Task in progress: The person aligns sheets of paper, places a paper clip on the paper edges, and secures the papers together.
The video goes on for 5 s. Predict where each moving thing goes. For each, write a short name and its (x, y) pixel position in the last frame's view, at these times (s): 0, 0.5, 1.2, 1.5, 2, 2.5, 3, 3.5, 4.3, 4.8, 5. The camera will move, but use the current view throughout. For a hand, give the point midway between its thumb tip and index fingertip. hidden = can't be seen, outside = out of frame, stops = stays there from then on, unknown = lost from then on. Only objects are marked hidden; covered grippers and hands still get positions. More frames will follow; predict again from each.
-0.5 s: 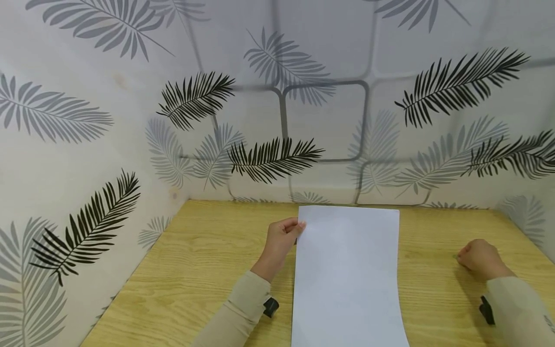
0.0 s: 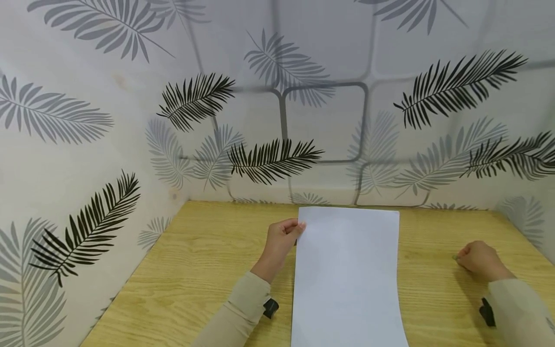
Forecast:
green paper clip: hidden (458, 253) (459, 242) (458, 239) (457, 234) (454, 230) (447, 224) (436, 216) (429, 208) (421, 206) (417, 203)

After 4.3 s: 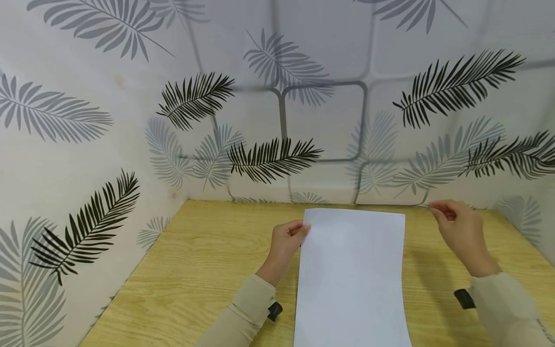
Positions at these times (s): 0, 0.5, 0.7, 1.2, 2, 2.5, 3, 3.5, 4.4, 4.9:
green paper clip: (428, 207) (420, 205) (416, 202) (404, 200) (378, 201) (363, 202) (353, 206) (341, 207) (329, 210) (327, 211)
right hand: (419, 205) (414, 202) (411, 201) (398, 199) (376, 199) (363, 200) (352, 202) (341, 205) (331, 210) (329, 210)

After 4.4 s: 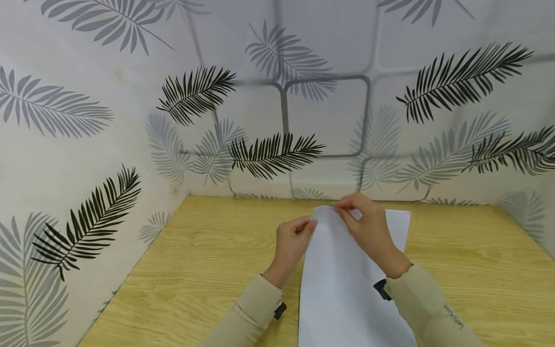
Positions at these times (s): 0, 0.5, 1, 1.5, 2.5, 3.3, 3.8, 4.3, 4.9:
green paper clip: (331, 206) (330, 208) (329, 209) (328, 210) (328, 210) (323, 211) (316, 207) (308, 205) (304, 200)
left hand: (316, 217) (317, 217) (318, 219) (319, 220) (320, 219) (318, 220) (312, 218) (306, 214) (303, 212)
right hand: (333, 206) (331, 206) (331, 206) (328, 205) (326, 208) (321, 210) (357, 200) (381, 235) (384, 252)

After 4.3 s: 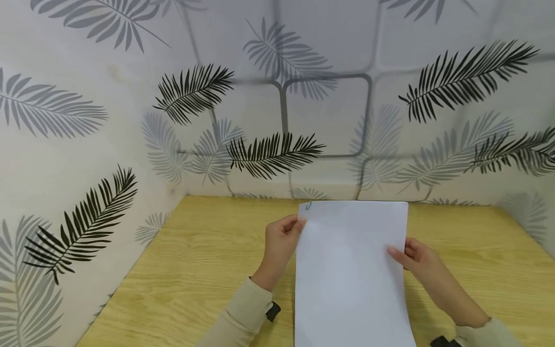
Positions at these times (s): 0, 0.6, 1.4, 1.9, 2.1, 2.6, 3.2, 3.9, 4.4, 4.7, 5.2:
stack of white paper: (351, 274) (351, 272) (352, 264) (347, 261) (345, 259) (341, 261) (341, 266) (338, 274) (338, 275) (338, 273) (337, 265)
green paper clip: (308, 206) (304, 201) (309, 192) (304, 191) (304, 190) (304, 195) (305, 204) (304, 219) (305, 220) (306, 219) (305, 214)
left hand: (306, 216) (303, 213) (303, 234) (301, 237) (300, 237) (298, 238) (300, 242) (305, 264) (306, 266) (306, 265) (307, 257)
right hand: (382, 236) (385, 254) (383, 246) (378, 242) (376, 241) (372, 243) (369, 244) (366, 248) (361, 266) (361, 265) (360, 258)

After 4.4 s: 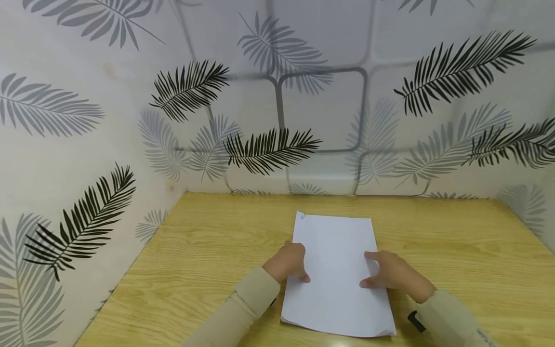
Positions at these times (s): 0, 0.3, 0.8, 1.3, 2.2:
stack of white paper: (336, 270) (336, 267) (335, 259) (335, 253) hidden
left hand: (304, 261) (304, 260) (305, 253) (304, 247) unknown
right hand: (358, 261) (358, 260) (357, 253) (356, 247) unknown

